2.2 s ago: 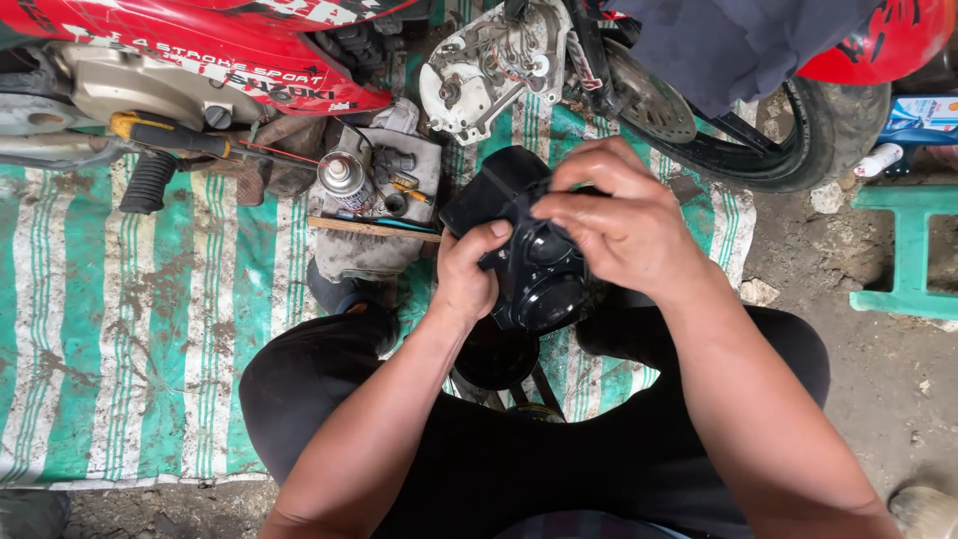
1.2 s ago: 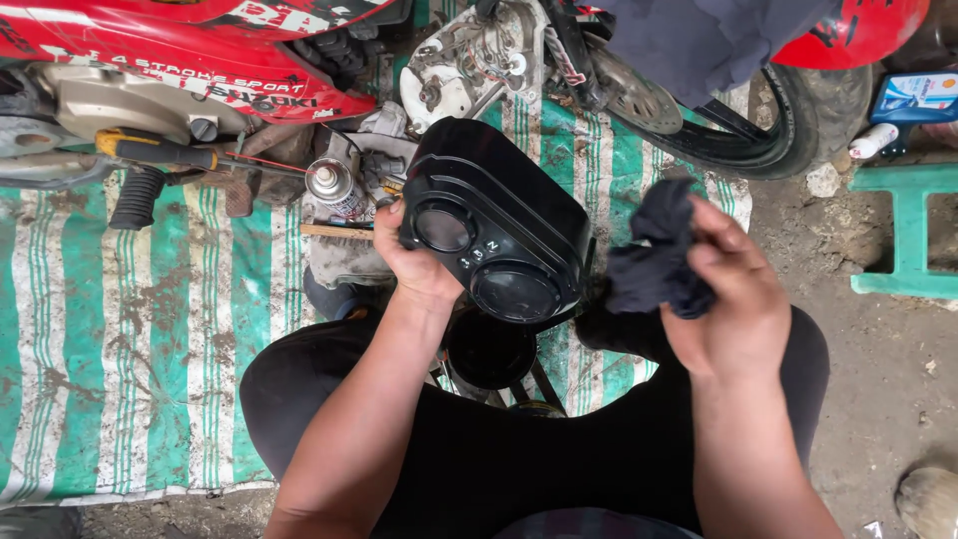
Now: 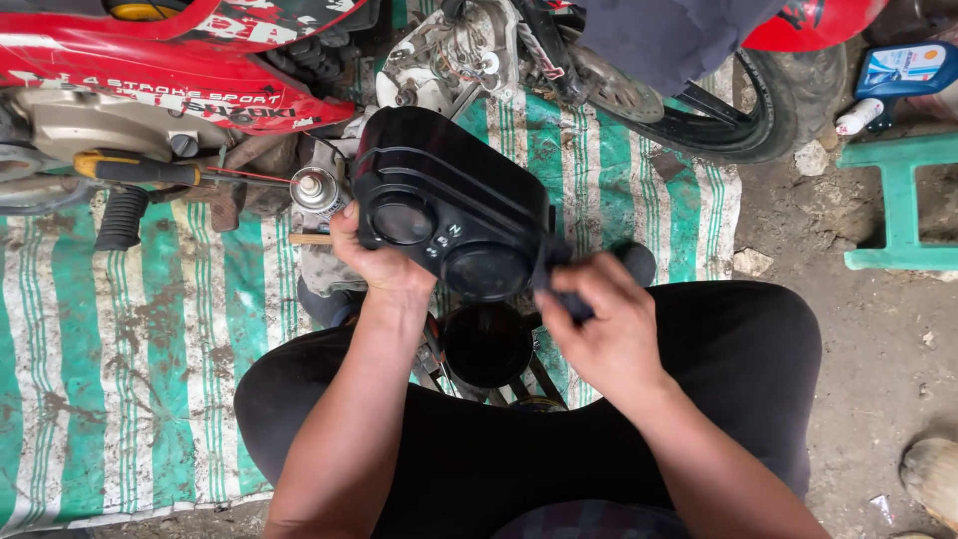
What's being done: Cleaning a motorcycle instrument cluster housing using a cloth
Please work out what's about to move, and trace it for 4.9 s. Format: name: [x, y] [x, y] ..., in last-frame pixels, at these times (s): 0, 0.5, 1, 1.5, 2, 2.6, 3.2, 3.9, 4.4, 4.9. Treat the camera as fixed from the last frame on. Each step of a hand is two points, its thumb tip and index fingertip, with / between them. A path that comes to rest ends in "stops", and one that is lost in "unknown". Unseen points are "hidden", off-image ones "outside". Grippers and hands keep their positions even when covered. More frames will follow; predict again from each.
black instrument cluster housing: [451, 204] [448, 204] [442, 203] [450, 210] [448, 211] [460, 216] [457, 212] [569, 214] [569, 241] [518, 259]
small dark cleaning cloth: [557, 281] [559, 258] [578, 266] [572, 289] [560, 282] [545, 246] [538, 304] [660, 269] [652, 272] [653, 289]
left hand: [351, 206]/[371, 193] [351, 204]/[367, 194] [339, 206]/[351, 198] [348, 210]/[361, 204] [350, 206]/[369, 192] [372, 214]/[386, 192] [366, 209]/[385, 191] [429, 248]/[452, 285] [503, 279]/[453, 229] [466, 261]/[473, 250]
right hand: [537, 298]/[547, 282] [517, 282]/[538, 231] [588, 252]/[582, 222] [564, 285]/[550, 284] [573, 271]/[553, 260] [529, 281]/[544, 210] [572, 313]/[559, 294] [665, 230]/[659, 234] [652, 234]/[655, 232] [561, 364]/[548, 367]

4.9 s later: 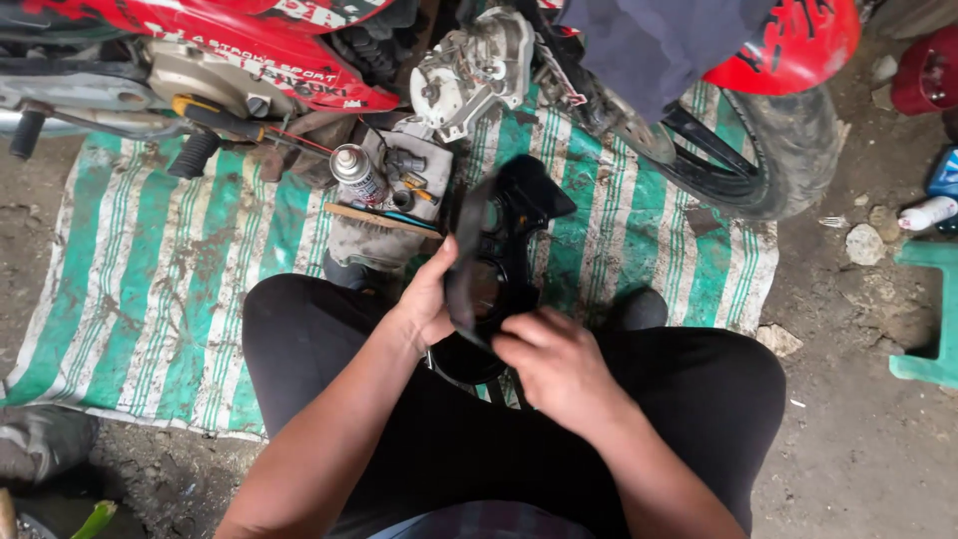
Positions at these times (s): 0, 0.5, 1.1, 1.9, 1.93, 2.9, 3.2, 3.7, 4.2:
black instrument cluster housing: [501, 252] [472, 223] [473, 204] [473, 192] [472, 192] [475, 216] [472, 209] [474, 231] [477, 230]
small dark cleaning cloth: [611, 304] [584, 310] [467, 237] [495, 176] [496, 177] [468, 181] [486, 140] [482, 211] [455, 266]
left hand: [458, 244]/[475, 243] [403, 225]/[489, 218] [416, 234]/[477, 200] [447, 243]/[470, 190] [447, 242]/[470, 190] [424, 223]/[467, 193] [433, 231]/[474, 186] [431, 249]/[475, 186] [442, 256]/[474, 192]
right hand: [505, 348]/[495, 348] [617, 370]/[608, 279] [468, 273]/[469, 220] [489, 216]/[486, 172] [490, 225]/[490, 182] [488, 215]/[476, 160] [466, 214]/[476, 150] [490, 262]/[476, 216] [450, 251]/[477, 198]

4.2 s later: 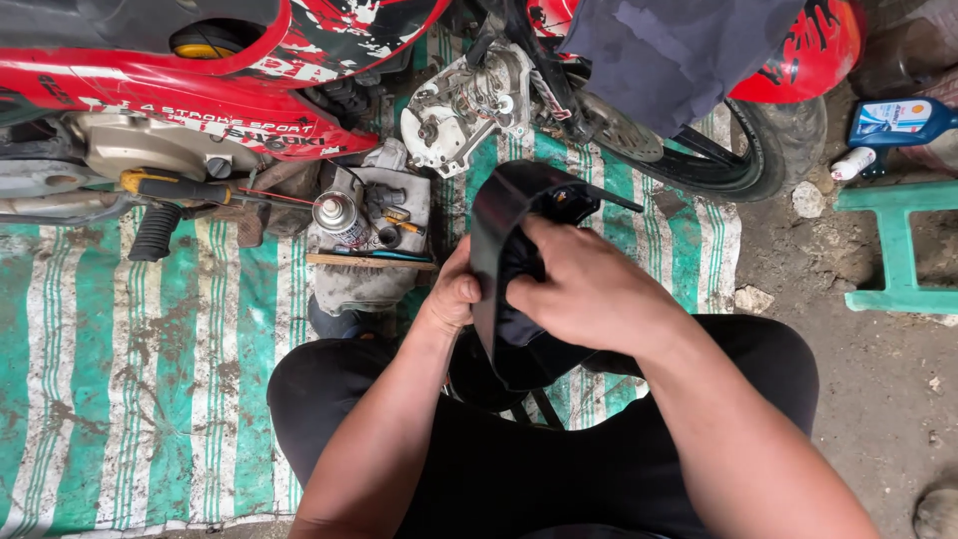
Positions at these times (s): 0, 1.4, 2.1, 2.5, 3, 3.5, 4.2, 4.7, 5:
black instrument cluster housing: [516, 262] [490, 222] [493, 228] [492, 230] [470, 246] [516, 243] [530, 237] [560, 226] [545, 201]
small dark cleaning cloth: [521, 307] [505, 253] [513, 261] [632, 258] [791, 253] hidden hidden [525, 321] [691, 338]
left hand: [488, 296]/[505, 226] [453, 250]/[472, 195] [462, 275]/[470, 211] [456, 276]/[476, 202] [441, 242]/[477, 164] [478, 286]/[496, 192] [480, 248]/[509, 218] [548, 295]/[523, 220] [497, 278]/[495, 179]
right hand: [521, 295]/[519, 233] [524, 311]/[486, 270] [506, 287]/[508, 245] [495, 315]/[493, 294] [833, 182]/[828, 125] [539, 347]/[526, 302] [521, 339]/[513, 318] [519, 332]/[527, 297] [726, 307]/[724, 280]

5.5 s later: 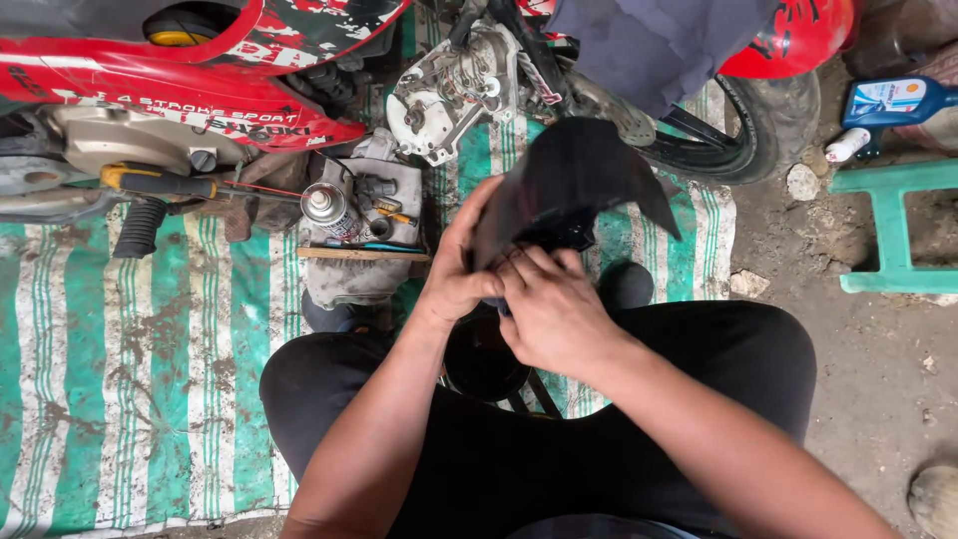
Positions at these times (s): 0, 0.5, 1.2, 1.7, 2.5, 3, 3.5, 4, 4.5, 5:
black instrument cluster housing: [566, 198] [550, 196] [557, 181] [531, 173] [552, 174] [536, 181] [552, 194] [546, 195] [559, 212] [597, 258]
small dark cleaning cloth: [500, 302] [544, 273] [597, 323] [632, 356] [623, 319] [617, 298] [573, 224] [612, 260] [621, 251] [647, 193]
left hand: [495, 306]/[503, 178] [501, 296]/[498, 173] [531, 293]/[503, 175] [469, 282]/[477, 159] [537, 284]/[494, 166] [527, 256]/[491, 164] [536, 243]/[504, 184] [488, 206]/[515, 217] [488, 253]/[524, 224] [523, 303]/[537, 190]
right hand: [505, 316]/[499, 266] [563, 298]/[544, 251] [527, 281]/[532, 254] [665, 357]/[650, 314] [535, 267]/[530, 245] [624, 296]/[623, 260] [547, 239]/[565, 230] [609, 247]/[603, 235] [589, 280]/[601, 238] [658, 246]/[675, 224]

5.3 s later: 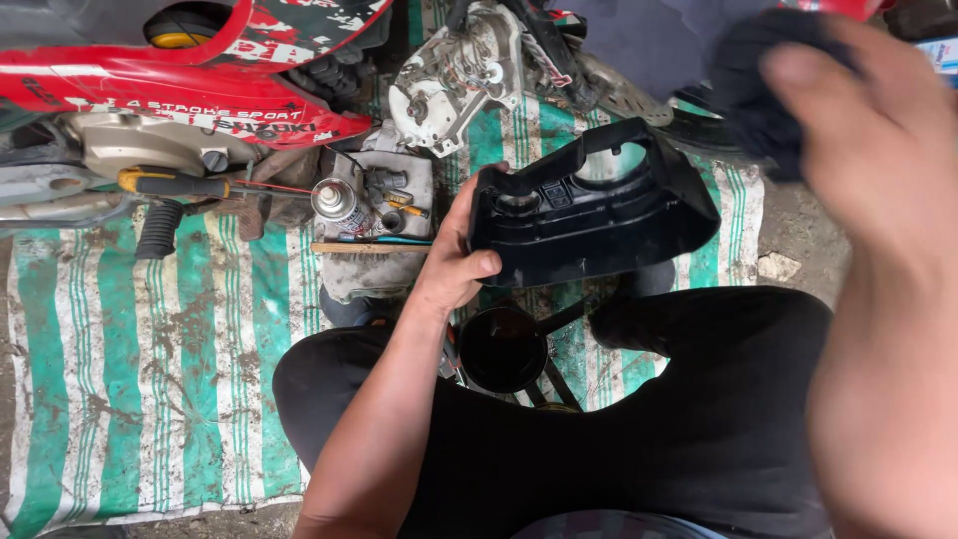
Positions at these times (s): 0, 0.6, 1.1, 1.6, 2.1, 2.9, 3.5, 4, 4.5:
black instrument cluster housing: [587, 207] [587, 183] [551, 168] [568, 178] [552, 181] [561, 169] [536, 200] [470, 173] [520, 189]
small dark cleaning cloth: [771, 90] [495, 285] [599, 291] [604, 227] [608, 178] [579, 226] [514, 293] [613, 344] hidden
left hand: [502, 269]/[505, 168] [497, 283]/[480, 168] [454, 276]/[428, 153] [508, 282]/[477, 169] [536, 276]/[489, 163] [543, 279]/[454, 141] [531, 277]/[489, 185] [475, 271]/[441, 167] [485, 297]/[447, 152]
right hand: [794, 72]/[757, 42] [497, 274]/[508, 259] [602, 294]/[597, 262] [475, 298]/[473, 262] [612, 221]/[601, 175] [577, 248]/[572, 229] [515, 292]/[514, 266] [618, 343]/[616, 296] [498, 280]/[495, 240]

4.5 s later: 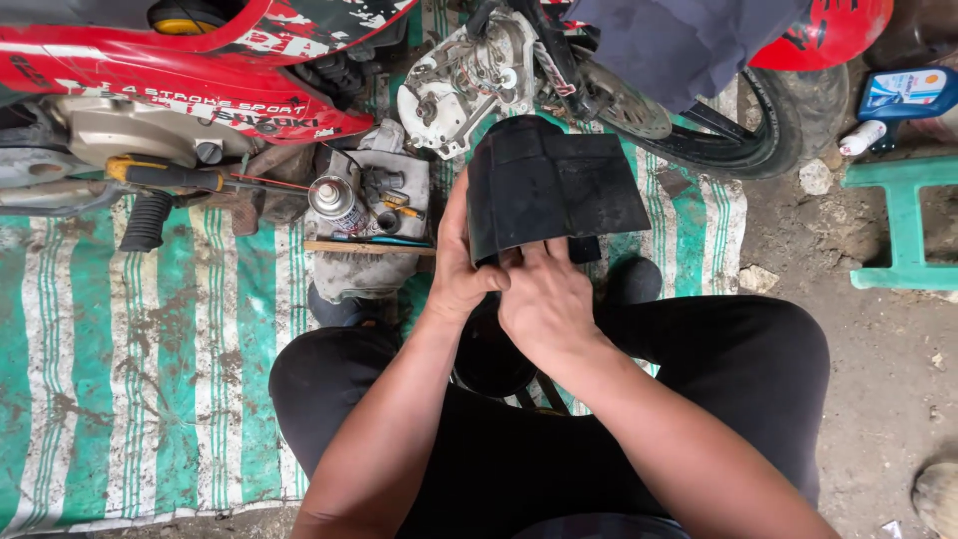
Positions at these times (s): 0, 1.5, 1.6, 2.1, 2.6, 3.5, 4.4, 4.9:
black instrument cluster housing: [548, 192] [539, 178] [545, 178] [545, 183] [539, 189] [547, 185] [560, 197] [517, 187]
small dark cleaning cloth: hidden [540, 239] [571, 244] [559, 272] [592, 287] hidden [587, 265] [740, 291]
left hand: [509, 294]/[477, 152] [538, 276]/[482, 150] [542, 274]/[485, 151] [550, 259]/[498, 155] [553, 240]/[495, 162] [560, 248]/[507, 167] [550, 276]/[516, 166] [488, 235]/[484, 182]
right hand: [510, 281]/[508, 243] [557, 275]/[535, 237] [598, 264]/[585, 225] [566, 257]/[586, 223] [587, 277]/[588, 268] [516, 288]/[525, 273] [528, 285]/[527, 258] [826, 283]/[799, 245]

